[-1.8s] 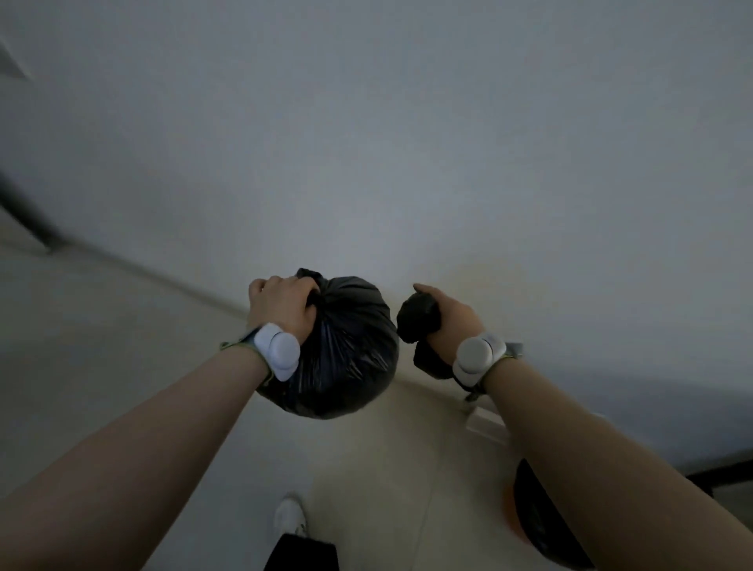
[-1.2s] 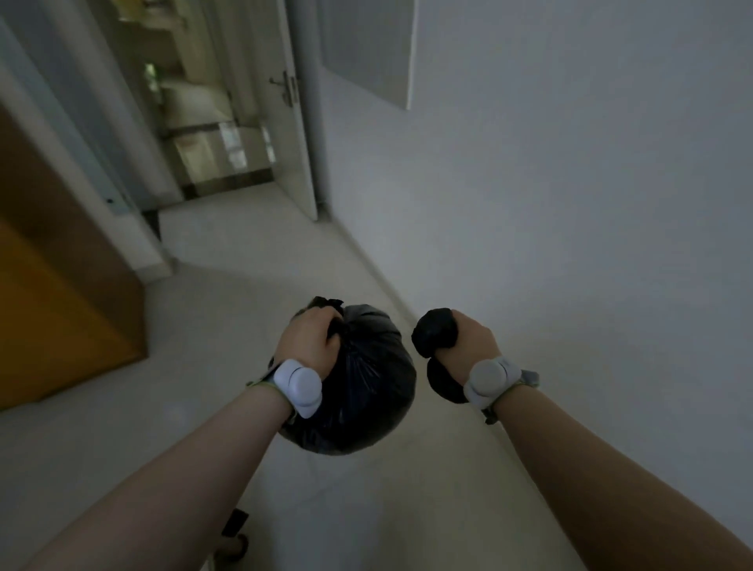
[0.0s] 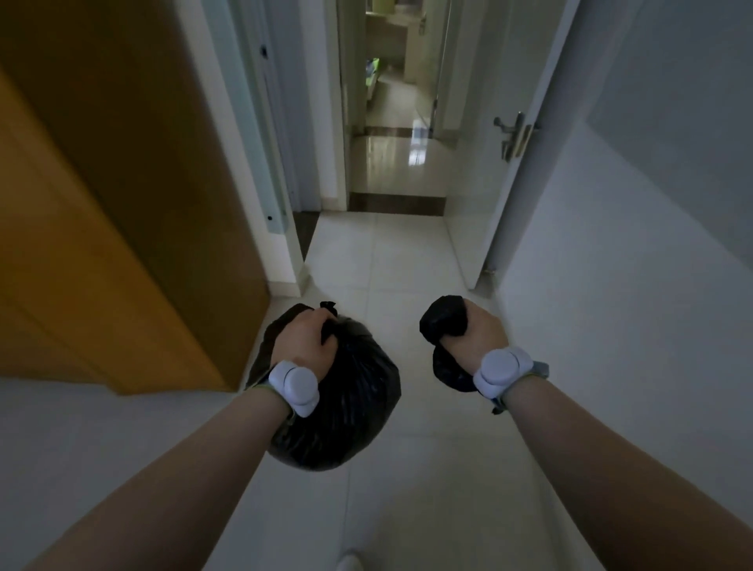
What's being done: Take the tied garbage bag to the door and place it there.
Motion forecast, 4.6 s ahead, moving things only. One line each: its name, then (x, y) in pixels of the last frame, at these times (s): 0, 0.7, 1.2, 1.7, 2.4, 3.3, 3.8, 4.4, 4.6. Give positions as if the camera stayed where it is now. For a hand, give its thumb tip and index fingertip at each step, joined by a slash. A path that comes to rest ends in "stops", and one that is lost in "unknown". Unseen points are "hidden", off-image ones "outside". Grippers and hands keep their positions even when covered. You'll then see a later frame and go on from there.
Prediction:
full tied black garbage bag: (335, 389) (402, 217) (380, 163) (392, 127) (391, 95) (404, 69) (405, 60) (440, 54) (453, 50)
crumpled empty black plastic bag: (446, 338) (453, 182) (418, 138) (426, 112) (418, 84) (426, 62) (427, 47) (461, 45) (473, 45)
left hand: (332, 327)/(334, 318) (389, 178)/(389, 175) (368, 133)/(369, 133) (382, 107)/(383, 107) (383, 80)/(384, 79) (398, 56)/(398, 58) (404, 47)/(404, 48) (440, 44)/(439, 46) (453, 41)/(454, 41)
right hand: (440, 326)/(441, 315) (451, 174)/(450, 171) (417, 135)/(419, 132) (425, 112)/(429, 105) (416, 79)/(417, 81) (424, 57)/(426, 58) (425, 45)/(427, 45) (462, 45)/(462, 43) (476, 40)/(476, 42)

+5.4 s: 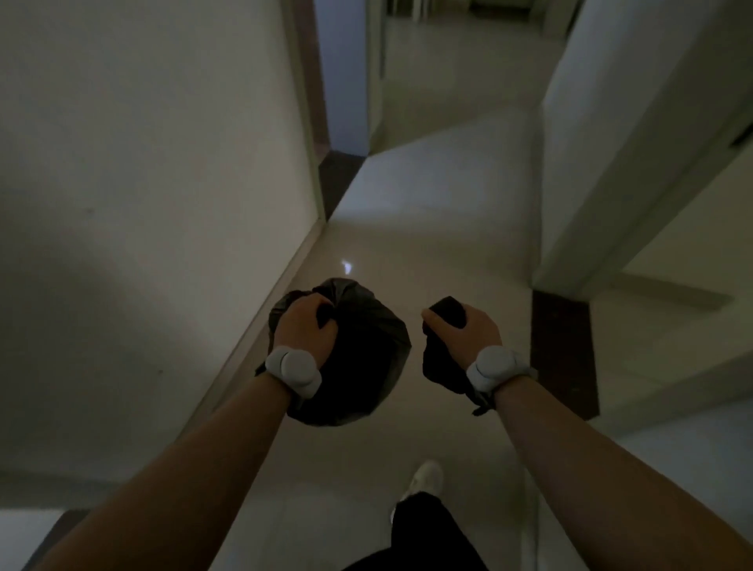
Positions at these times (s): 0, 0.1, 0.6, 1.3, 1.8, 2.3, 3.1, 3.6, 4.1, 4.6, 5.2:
full tied black garbage bag: (349, 353) (368, 324) (405, 201) (438, 104) (459, 67) (450, 27) (469, 5) outside outside outside outside
crumpled empty black plastic bag: (442, 345) (454, 311) (465, 190) (493, 101) (499, 60) (489, 23) (498, 1) outside outside outside outside
left hand: (327, 316)/(327, 312) (346, 275)/(346, 275) (385, 164)/(382, 165) (429, 81)/(429, 81) (446, 48)/(446, 50) (446, 10)/(446, 10) outside outside outside outside outside
right hand: (420, 314)/(431, 336) (442, 281)/(451, 295) (461, 177)/(469, 177) (494, 96)/(500, 90) (500, 52)/(503, 56) (491, 14)/(494, 21) outside outside outside outside outside

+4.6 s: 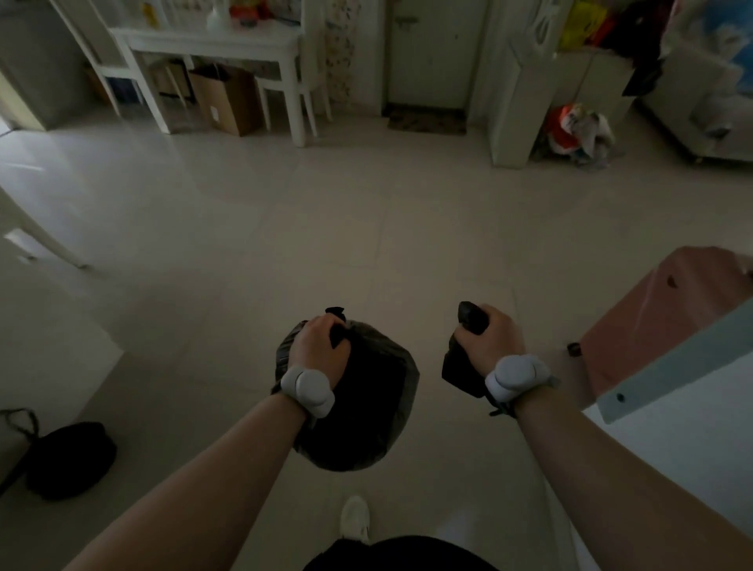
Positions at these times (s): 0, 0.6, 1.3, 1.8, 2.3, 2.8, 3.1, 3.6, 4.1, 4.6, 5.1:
full tied black garbage bag: (356, 396) (421, 230) (434, 143) (464, 100) (472, 76) (466, 63) (472, 63) (469, 59) (465, 79) (468, 113) (468, 131)
crumpled empty black plastic bag: (464, 350) (488, 212) (483, 124) (504, 92) (500, 73) (495, 63) (497, 60) (488, 58) (480, 77) (478, 113) (480, 131)
left hand: (343, 332)/(342, 325) (408, 198)/(407, 195) (428, 116)/(428, 115) (457, 83)/(456, 82) (463, 62)/(464, 61) (464, 54)/(463, 54) (467, 54)/(467, 54) (468, 55)/(467, 56) (466, 77)/(465, 79) (468, 111)/(467, 113) (469, 131)/(468, 132)
right hand: (461, 326)/(468, 334) (484, 204)/(490, 204) (480, 114)/(486, 113) (502, 84)/(505, 84) (498, 63)/(502, 71) (494, 58)/(499, 58) (495, 56)/(500, 59) (485, 57)/(491, 55) (479, 78)/(481, 75) (477, 112)/(479, 111) (478, 130)/(480, 131)

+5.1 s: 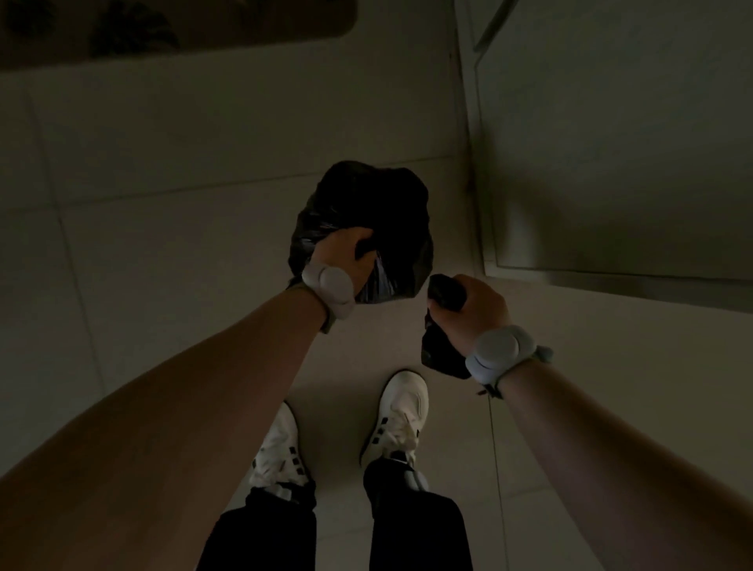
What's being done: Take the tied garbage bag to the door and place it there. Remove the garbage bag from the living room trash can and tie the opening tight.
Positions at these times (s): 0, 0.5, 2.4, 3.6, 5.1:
left hand: (373, 250)/(368, 229) (338, 249)/(337, 215) unknown
right hand: (429, 296)/(439, 302) (429, 275)/(444, 274) unknown

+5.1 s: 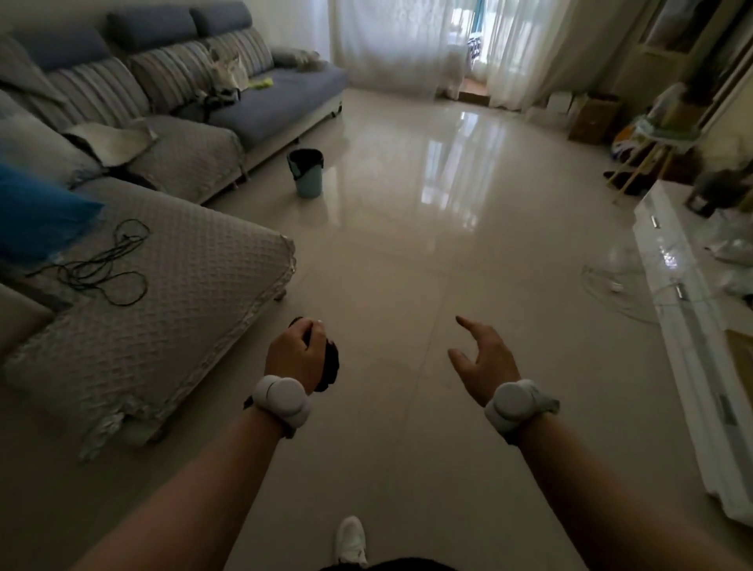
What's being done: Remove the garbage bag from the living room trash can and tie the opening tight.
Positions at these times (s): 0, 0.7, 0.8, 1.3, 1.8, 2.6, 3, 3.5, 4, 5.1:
crumpled empty black plastic bag: (325, 358) (404, 186) (406, 176) (386, 129) (388, 97) (350, 73) (344, 66) (329, 91) (317, 131) (315, 198)
left hand: (318, 320)/(317, 345) (396, 174)/(398, 183) (395, 163)/(396, 174) (375, 122)/(375, 135) (376, 94)/(377, 103) (337, 77)/(339, 78) (334, 72)/(336, 79) (331, 102)/(320, 102) (320, 137)/(310, 140) (314, 202)/(303, 205)
right hand: (450, 349)/(457, 314) (468, 189)/(471, 173) (464, 173)/(465, 159) (428, 130)/(427, 120) (421, 102)/(420, 94) (370, 75)/(366, 70) (361, 78)/(357, 75) (343, 93)/(337, 93) (331, 127)/(324, 129) (320, 189)/(311, 189)

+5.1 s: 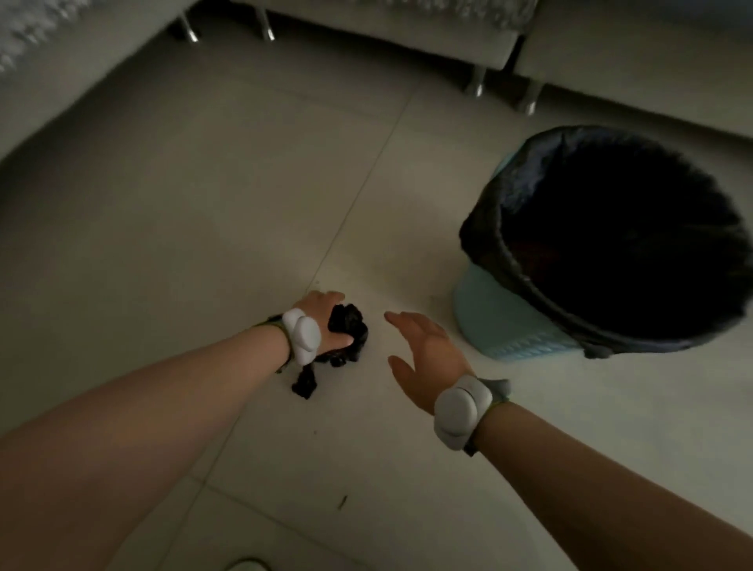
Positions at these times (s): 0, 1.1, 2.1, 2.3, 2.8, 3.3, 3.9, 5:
crumpled empty black plastic bag: (341, 338) (367, 356) stops
black drawstring garbage bag with some trash: (609, 239) (619, 245) (623, 230) (630, 238) (598, 256) (609, 270) (588, 276) (598, 276)
left hand: (356, 335)/(344, 291) (619, 351)/(609, 328) (690, 323)/(658, 326) (721, 337)/(658, 345) (534, 230)/(514, 168) (513, 208)/(493, 221) (504, 201)/(499, 223) (474, 175)/(485, 183)
right hand: (389, 353)/(385, 305) (650, 362)/(630, 337) outside outside outside/(725, 263) outside (747, 246)/outside outside

